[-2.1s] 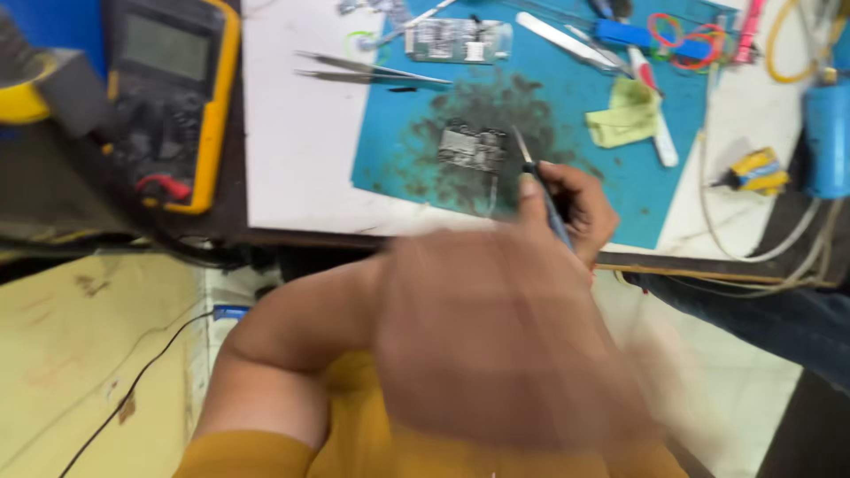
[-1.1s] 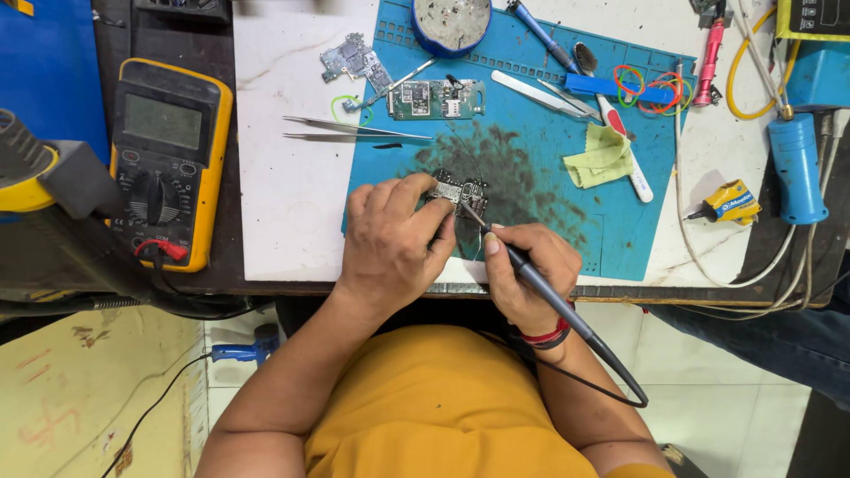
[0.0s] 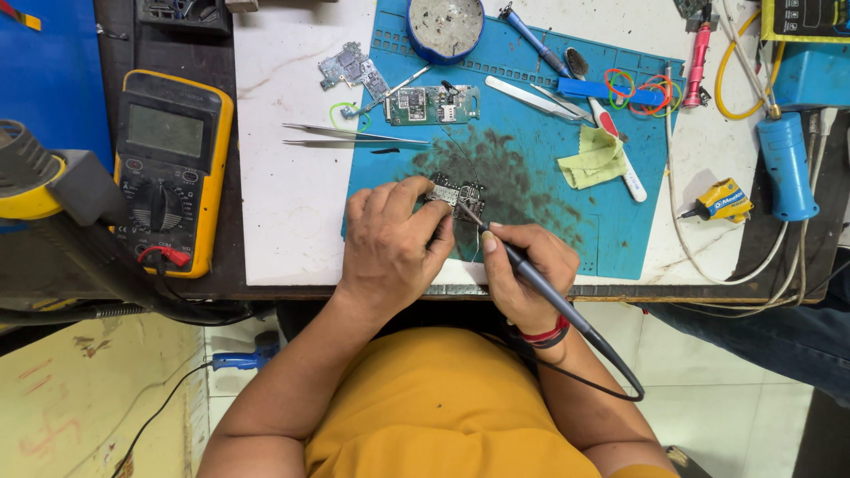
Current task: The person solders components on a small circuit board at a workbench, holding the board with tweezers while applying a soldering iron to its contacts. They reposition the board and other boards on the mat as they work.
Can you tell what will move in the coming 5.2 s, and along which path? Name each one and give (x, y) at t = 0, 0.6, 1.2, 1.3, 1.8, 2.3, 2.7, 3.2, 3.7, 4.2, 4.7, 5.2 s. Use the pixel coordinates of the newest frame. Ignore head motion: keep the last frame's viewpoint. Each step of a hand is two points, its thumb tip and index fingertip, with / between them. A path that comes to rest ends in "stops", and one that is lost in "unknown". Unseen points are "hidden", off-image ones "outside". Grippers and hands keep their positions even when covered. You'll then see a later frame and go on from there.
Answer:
soldering iron: (533, 275) (624, 269) (700, 276) (705, 278) (707, 285) (677, 284) (664, 293) (655, 286) (657, 282) (667, 269) (681, 259) (678, 258)
small dark circuit board: (458, 198) (524, 192) (576, 198) (580, 199) (576, 206) (550, 208) (541, 215) (532, 206) (531, 206) (533, 196) (538, 189) (557, 216)
left hand: (451, 222)/(445, 207) (533, 216)/(531, 201) (606, 223)/(605, 207) (613, 224)/(612, 209) (611, 233)/(610, 218) (577, 233)/(573, 219) (571, 241)/(566, 228) (560, 232)/(559, 218) (561, 232)/(558, 218) (569, 216)/(568, 202) (581, 207)/(579, 191) (565, 177)/(580, 144)
right hand: (490, 232)/(499, 229) (578, 224)/(584, 221) (651, 229)/(657, 227) (658, 234)/(664, 231) (660, 243)/(664, 242) (626, 245)/(630, 245) (618, 255)/(624, 255) (610, 243)/(615, 243) (612, 242)/(617, 242) (624, 225)/(628, 226) (637, 217)/(641, 221) (644, 223)/(669, 198)

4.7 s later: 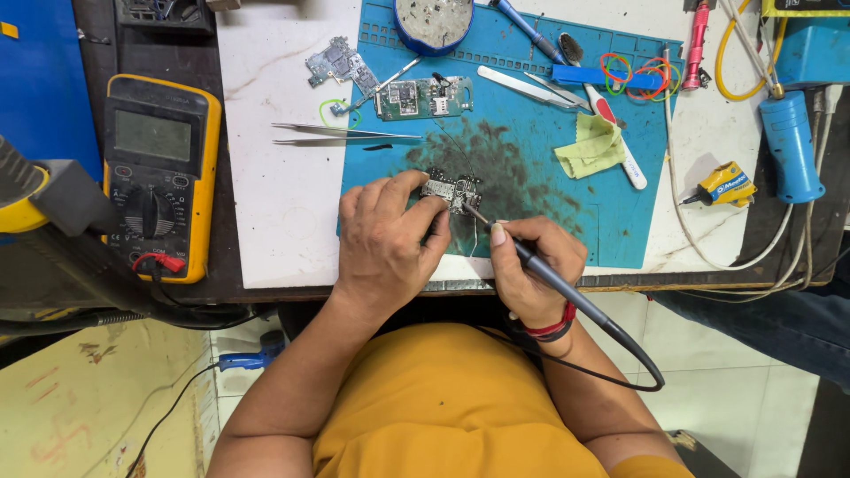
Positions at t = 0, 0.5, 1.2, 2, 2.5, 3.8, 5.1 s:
soldering iron: (545, 271) (542, 270) (569, 309) (579, 333) (579, 339) (596, 317) (577, 307)
small dark circuit board: (453, 193) (476, 219) stops
long steel tweezers: (345, 134) (345, 134) (403, 190) (412, 89) (424, 101) (452, 248) (431, 240)
left hand: (445, 219)/(439, 203) (419, 191)/(427, 156) (444, 222)/(444, 207) (484, 119)/(484, 105) (486, 128)/(491, 119) (501, 256)/(504, 249) (485, 239)/(484, 231)
right hand: (500, 228)/(507, 232) (510, 234)/(527, 207) (535, 276)/(557, 253) (543, 298)/(566, 277) (542, 303)/(565, 282) (550, 278)/(559, 273) (535, 268)/(546, 267)

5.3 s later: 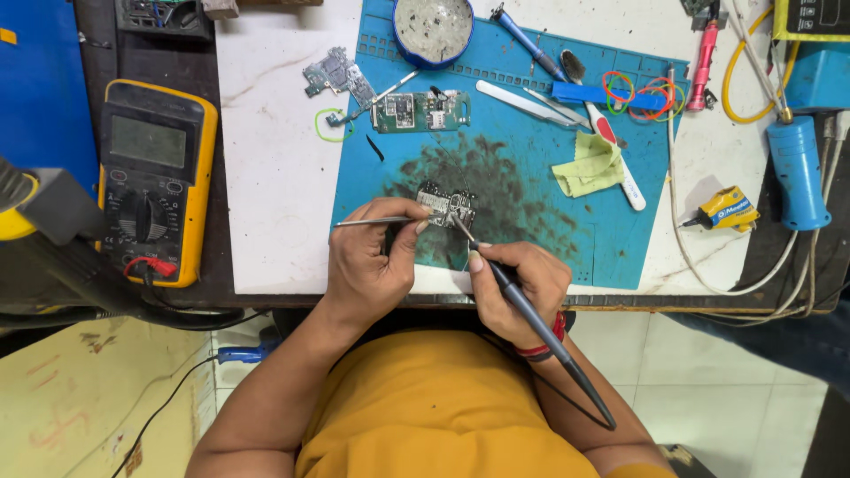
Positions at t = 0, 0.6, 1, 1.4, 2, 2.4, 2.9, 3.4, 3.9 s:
soldering iron: (517, 295) (526, 291) (536, 296) (536, 297) (538, 304) (540, 306) (534, 308) (539, 314) (538, 318)
small dark circuit board: (446, 207) (457, 202) (463, 203) (465, 207) (468, 212) (468, 214) (466, 218) (463, 222) (460, 222)
long steel tweezers: (384, 220) (399, 219) (408, 222) (408, 224) (413, 229) (414, 231) (410, 236) (406, 239) (402, 238)
left hand: (422, 222)/(420, 214) (432, 221)/(431, 213) (440, 223)/(438, 215) (442, 226)/(442, 219) (444, 230)/(443, 222) (444, 233)/(444, 225) (442, 236)/(442, 228) (440, 238)/(438, 233) (436, 238)/(435, 233)
right hand: (476, 255)/(486, 253) (486, 254)/(496, 250) (494, 254)/(504, 249) (495, 257)/(504, 252) (496, 260)/(505, 255) (496, 262)/(506, 257) (495, 265)/(505, 259) (498, 266)/(507, 261) (497, 269)/(505, 266)

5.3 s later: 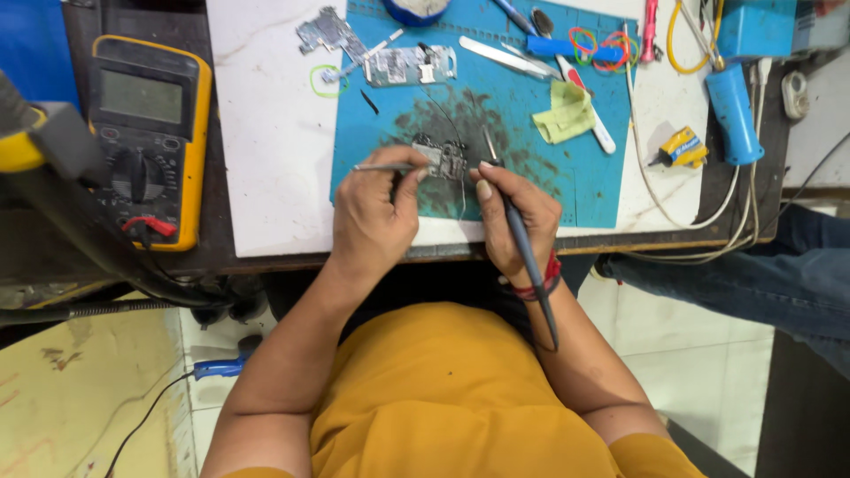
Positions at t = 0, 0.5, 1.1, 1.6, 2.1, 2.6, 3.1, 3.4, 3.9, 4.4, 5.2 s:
soldering iron: (518, 231) (489, 211) (537, 231) (531, 238) (526, 238) (530, 240) (530, 240) (527, 242) (525, 241) (525, 242) (501, 225)
small dark circuit board: (441, 158) (450, 155) (458, 163) stops
long steel tweezers: (389, 167) (385, 180) (390, 174) (392, 171) (389, 173) (392, 174) (394, 174) (394, 175) (395, 175) (392, 175) (367, 192)
left hand: (420, 168)/(419, 160) (425, 178)/(422, 164) (425, 176)/(416, 164) (426, 171)/(417, 161) (423, 174)/(414, 164) (424, 176)/(416, 167) (426, 176)/(418, 167) (427, 178)/(419, 168) (427, 177)/(419, 167) (425, 177)/(416, 168) (400, 187)/(390, 173)
right hand: (481, 184)/(484, 163) (460, 189)/(475, 157) (495, 199)/(505, 190) (484, 206)/(495, 200) (480, 205)/(491, 200) (483, 205)/(492, 199) (484, 206)/(492, 200) (485, 206)/(493, 200) (483, 205)/(493, 198) (485, 205)/(495, 202) (465, 191)/(485, 158)

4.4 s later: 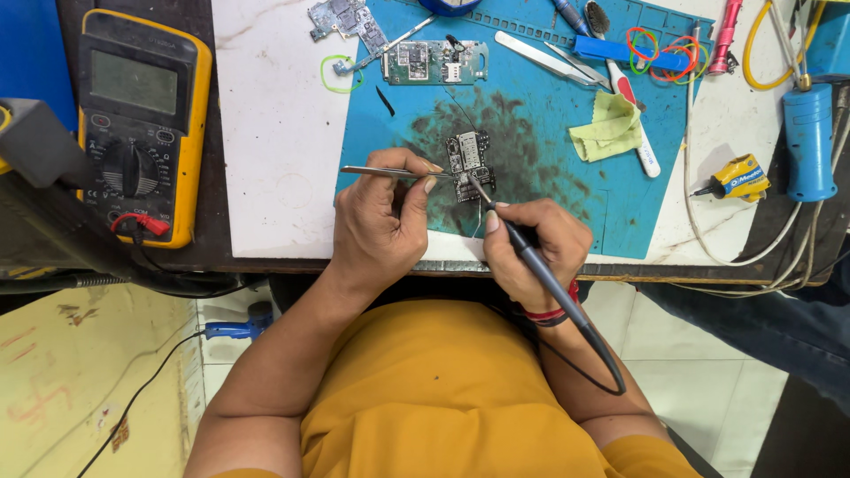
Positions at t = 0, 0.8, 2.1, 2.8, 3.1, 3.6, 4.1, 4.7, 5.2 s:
soldering iron: (533, 260) (508, 240) (528, 259) stops
small dark circuit board: (469, 165) (469, 165) (445, 168) (445, 164) (445, 164) (448, 164) (450, 162) (452, 162) (454, 169)
long steel tweezers: (393, 173) (363, 189) (375, 179) (377, 173) (378, 172) (381, 172) (382, 172) (383, 175) (384, 181)
left hand: (430, 178)/(421, 167) (401, 186)/(391, 171) (420, 179)/(407, 171) (422, 174)/(409, 166) (423, 173)/(410, 165) (424, 173)/(411, 165) (424, 173)/(412, 165) (426, 174)/(413, 166) (427, 181)/(415, 173)
right hand: (493, 214)/(505, 212) (473, 196)/(499, 165) (482, 219)/(494, 219) (481, 218)/(493, 216) (485, 215)/(498, 213) (485, 214)/(496, 211) (483, 216)/(494, 211) (489, 212)/(499, 206) (487, 219)/(499, 216)

